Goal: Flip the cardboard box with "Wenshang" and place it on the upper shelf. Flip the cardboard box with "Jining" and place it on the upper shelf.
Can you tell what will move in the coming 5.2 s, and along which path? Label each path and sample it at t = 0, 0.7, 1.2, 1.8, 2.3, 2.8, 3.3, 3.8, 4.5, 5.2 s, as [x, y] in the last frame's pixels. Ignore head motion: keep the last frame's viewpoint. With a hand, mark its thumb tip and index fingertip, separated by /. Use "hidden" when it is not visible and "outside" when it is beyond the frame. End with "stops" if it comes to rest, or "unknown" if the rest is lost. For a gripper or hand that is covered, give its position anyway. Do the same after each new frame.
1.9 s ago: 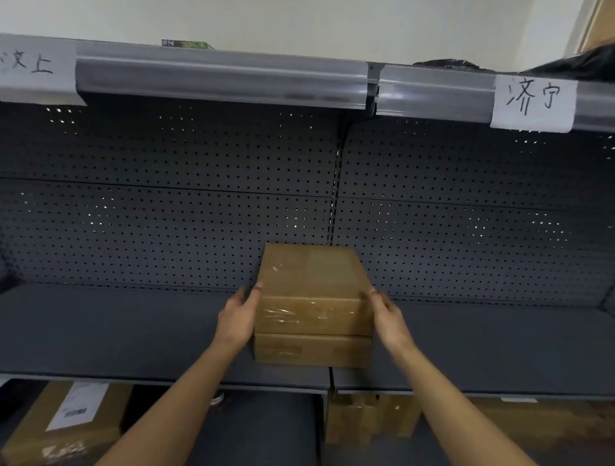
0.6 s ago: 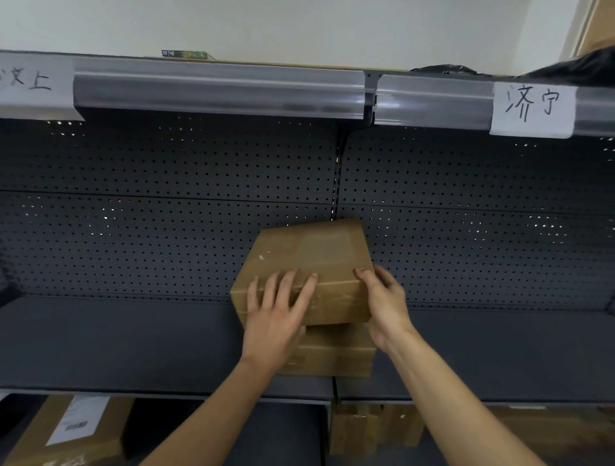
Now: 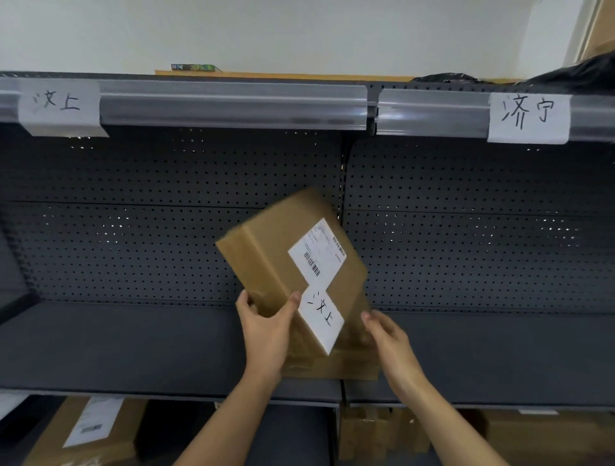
cardboard box labeled Wenshang: [293, 269] [315, 278] [306, 286] [181, 307] [44, 253] [1, 60] [77, 16] [124, 65] [143, 73] [143, 73]
left hand: [298, 292]/[253, 280] [290, 311]/[230, 297] [234, 318]/[235, 300] [64, 372]/[73, 342] outside outside outside [46, 14]/[47, 33] outside [246, 316]/[247, 303]
right hand: [360, 314]/[365, 309] [378, 310]/[369, 297] [373, 297]/[378, 282] [227, 359]/[254, 290] [125, 331]/[179, 231] [105, 75]/[153, 20] outside [145, 10]/[163, 46] [155, 2]/[184, 2] [312, 305]/[317, 292]

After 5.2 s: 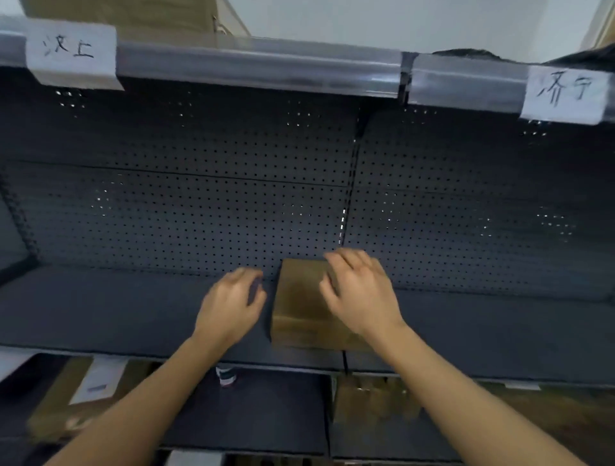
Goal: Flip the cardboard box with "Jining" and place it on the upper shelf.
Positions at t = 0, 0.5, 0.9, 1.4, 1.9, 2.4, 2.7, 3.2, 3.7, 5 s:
cardboard box labeled Jining: [309, 306] [328, 303] [330, 301] [345, 289] [332, 280] [323, 272] [330, 274] [354, 291] [383, 283] outside
left hand: [259, 286]/[259, 274] [292, 309]/[279, 306] [287, 307]/[283, 308] [307, 302]/[285, 283] [328, 346]/[333, 292] [319, 297]/[280, 279] [319, 302]/[294, 291] [288, 295]/[268, 274] [317, 295]/[308, 269] outside/[506, 1]
right hand: [327, 277]/[330, 265] [365, 320]/[381, 310] [365, 314]/[375, 306] [390, 280]/[401, 272] [383, 277]/[391, 265] [369, 314]/[364, 309] [373, 310]/[361, 306] [414, 303]/[403, 296] [445, 318]/[449, 296] outside

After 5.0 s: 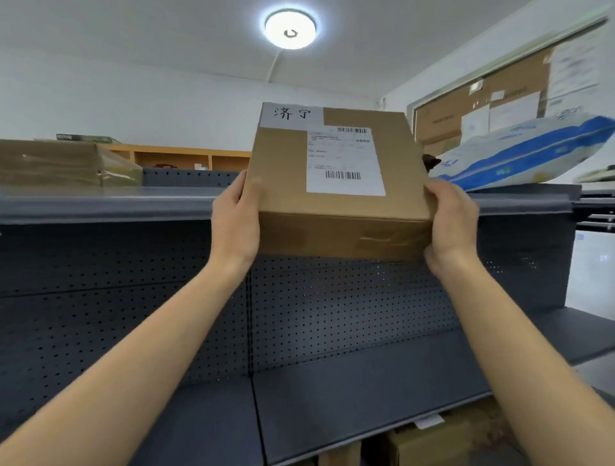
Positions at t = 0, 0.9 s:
cardboard box labeled Jining: [338, 181] [317, 170]
left hand: [259, 178]/[282, 182] [302, 166]/[285, 171]
right hand: [426, 180]/[415, 183] [360, 133]/[368, 155]

